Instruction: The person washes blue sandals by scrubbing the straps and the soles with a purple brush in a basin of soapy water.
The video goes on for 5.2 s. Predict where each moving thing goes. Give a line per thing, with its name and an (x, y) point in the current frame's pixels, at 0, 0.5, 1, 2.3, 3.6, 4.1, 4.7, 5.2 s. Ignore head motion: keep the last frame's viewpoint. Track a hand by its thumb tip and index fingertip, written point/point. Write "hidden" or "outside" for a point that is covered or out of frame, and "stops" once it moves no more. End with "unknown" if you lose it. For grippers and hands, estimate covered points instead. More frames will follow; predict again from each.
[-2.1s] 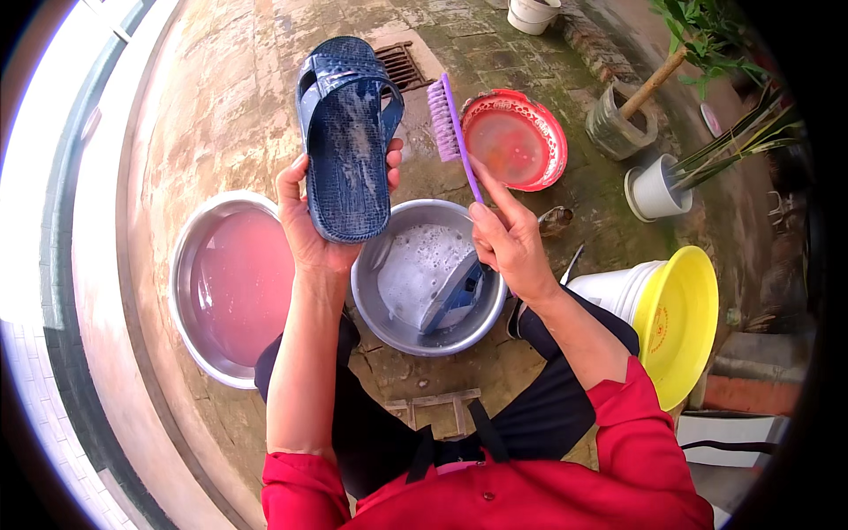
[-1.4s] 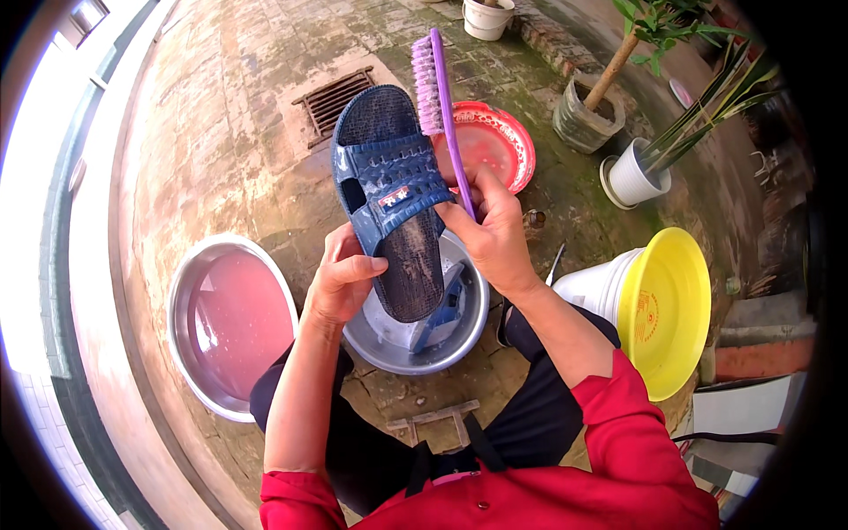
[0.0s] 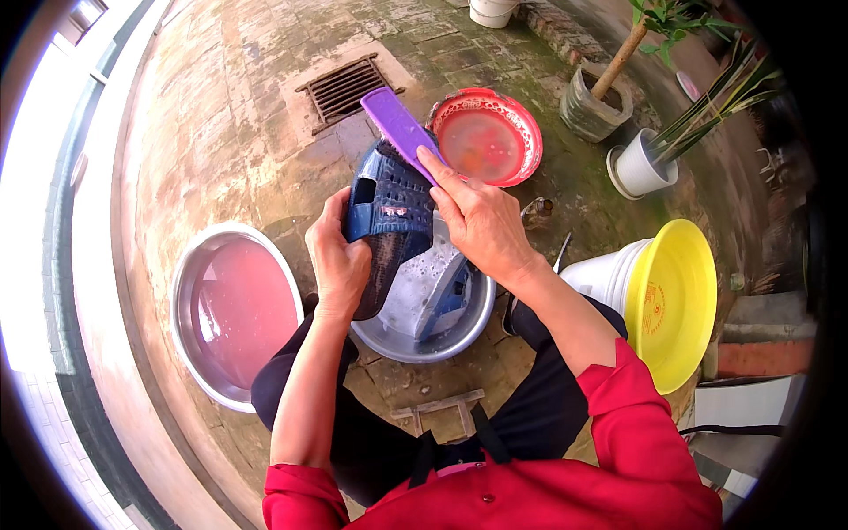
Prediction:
purple scrub brush: (409, 138) (409, 135) (387, 174) (390, 170) (418, 145) (451, 138) (420, 194) (421, 191)
blue sandal: (390, 221) (386, 221) (375, 219) (360, 218) (345, 224) (400, 281) (419, 326) (400, 288)
left hand: (350, 234)/(353, 189) (347, 234)/(351, 190) (338, 232)/(344, 186) (337, 219)/(336, 194) (320, 213)/(329, 202) (385, 272)/(388, 258) (410, 302)/(402, 291) (392, 299)/(381, 291)
right hand: (436, 194)/(427, 149) (438, 198)/(426, 151) (439, 235)/(419, 191) (436, 239)/(422, 190) (459, 218)/(447, 170) (474, 191)/(484, 144) (463, 245)/(472, 187) (456, 242)/(462, 193)

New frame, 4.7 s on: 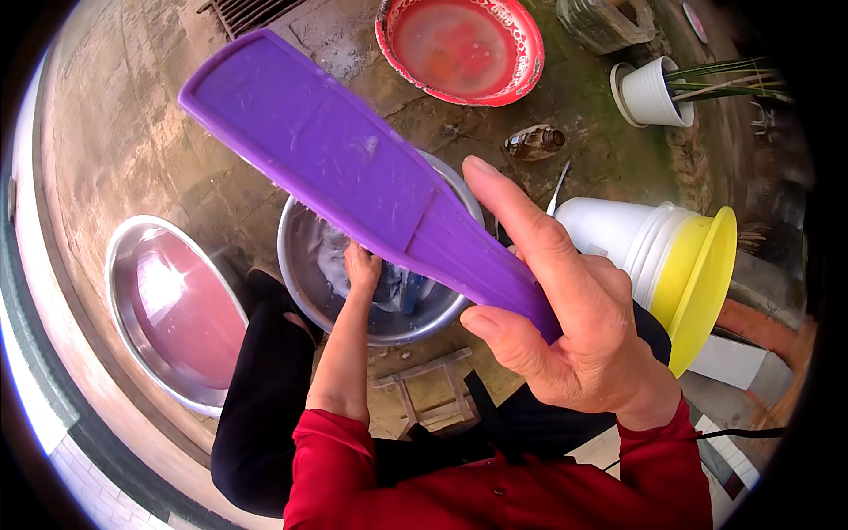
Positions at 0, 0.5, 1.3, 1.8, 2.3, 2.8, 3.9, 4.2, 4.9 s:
purple scrub brush: (378, 192) (378, 173) (360, 197) (350, 222) (379, 236) (374, 234) (372, 219) (376, 213) (378, 205)
blue sandal: (387, 276) (357, 232) (360, 278) (385, 286) (359, 253) (360, 256) (368, 245) (355, 237) (353, 232)
left hand: (372, 247)/(361, 235) (349, 247)/(335, 240) (354, 241)/(341, 241) (369, 246)/(357, 240) (388, 284)/(376, 263) (368, 263)/(344, 257) (378, 256)/(341, 231) (381, 260)/(325, 232) (378, 260)/(327, 231)
right hand: (481, 306)/(499, 173) (464, 296)/(471, 177) (457, 314)/(464, 204) (456, 314)/(452, 220) (465, 316)/(463, 230) (465, 316)/(464, 231) (461, 302)/(465, 215) (459, 297)/(467, 208) (458, 288)/(464, 201)

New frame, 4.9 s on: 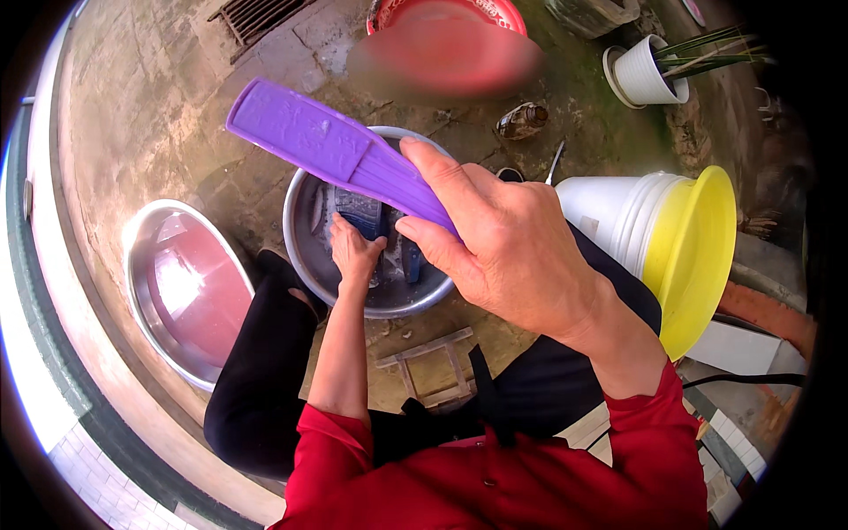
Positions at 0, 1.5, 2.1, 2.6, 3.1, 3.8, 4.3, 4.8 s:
purple scrub brush: (350, 155) (353, 165) (339, 188) (357, 162) (354, 181) (363, 178) (366, 165) (378, 109)
blue sandal: (359, 216) (376, 230) (364, 266) (360, 226) (365, 230) (372, 237) (369, 226) (368, 259)
left hand: (383, 242)/(336, 215) (388, 238)/(353, 208) (397, 238)/(369, 216) (354, 248)/(329, 234) (395, 235)/(355, 217) (383, 239)/(346, 214) (374, 259)/(331, 224) (319, 263)/(380, 260)
right hand: (423, 228)/(421, 149) (427, 237)/(427, 158) (415, 257)/(411, 177) (418, 221)/(425, 156) (428, 251)/(423, 172) (437, 246)/(424, 169) (424, 223)/(436, 173) (417, 176)/(436, 152)

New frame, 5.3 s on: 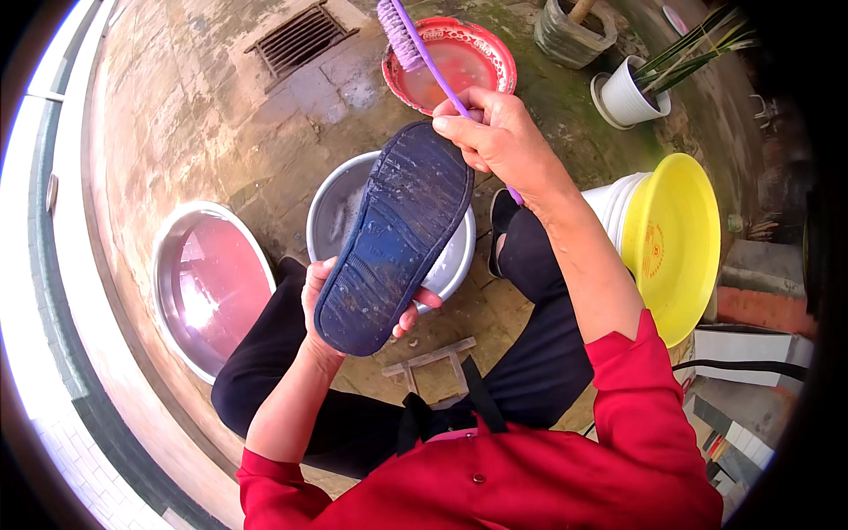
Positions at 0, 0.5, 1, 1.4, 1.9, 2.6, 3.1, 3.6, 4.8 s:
purple scrub brush: (431, 66) (435, 68) (431, 76) (449, 72) (424, 66) (412, 69) (411, 70) (411, 71) (388, 109)
blue sandal: (394, 238) (388, 233) (381, 231) (366, 221) (347, 235) (389, 212) (393, 213) (396, 213) (303, 175)
left hand: (327, 252)/(416, 248) (319, 249)/(415, 249) (312, 244)/(409, 244) (322, 233)/(385, 229) (354, 259)/(341, 253) (380, 269)/(349, 224) (380, 268)/(352, 221) (382, 269)/(353, 223) (313, 199)/(294, 202)
right hand: (438, 122)/(442, 130) (437, 116)/(446, 119) (436, 124)/(458, 126) (445, 111)/(463, 110) (434, 119)/(452, 110) (427, 132)/(445, 107) (428, 131)/(445, 113) (427, 132)/(447, 118) (420, 164)/(435, 147)

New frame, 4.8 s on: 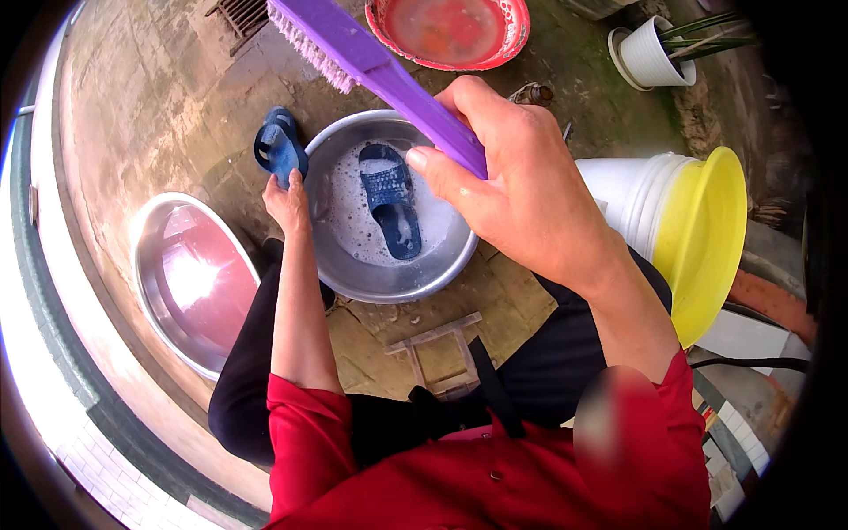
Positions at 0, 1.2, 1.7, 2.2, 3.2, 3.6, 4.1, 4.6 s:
purple scrub brush: (378, 73) (362, 129) (367, 128) (389, 160) (390, 188) (406, 214) (399, 215) (398, 216)
blue sandal: (280, 146) (270, 165) stops
blue sandal: (390, 200) (373, 195) (392, 190) (375, 232) (366, 244) (378, 244) (382, 236) (379, 233)
left hand: (294, 171)/(274, 176) (386, 226)/(374, 234) (416, 210)/(408, 217) (400, 243)/(393, 238) (411, 268)/(408, 260) (412, 274)/(408, 264) stops
right hand: (430, 154)/(450, 127) (421, 205)/(425, 160) (424, 205)/(427, 158) (427, 205)/(422, 163) (399, 220)/(399, 202) (416, 244)/(415, 222) (407, 248)/(405, 228) (407, 246)/(405, 225)

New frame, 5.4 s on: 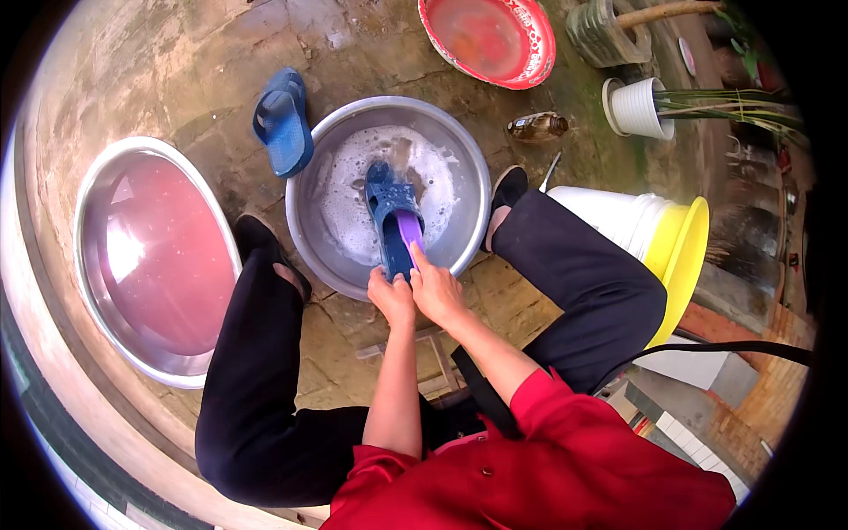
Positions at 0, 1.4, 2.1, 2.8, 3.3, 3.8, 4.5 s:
purple scrub brush: (411, 232) (397, 172) (397, 225) (379, 169) (400, 173) (407, 195) (405, 267)
right hand: (412, 263)/(415, 239) (399, 221)/(402, 193) (403, 256)/(399, 229) (382, 216)/(384, 207) (402, 226)/(406, 199) (411, 241)/(411, 210) (424, 308)/(415, 277)

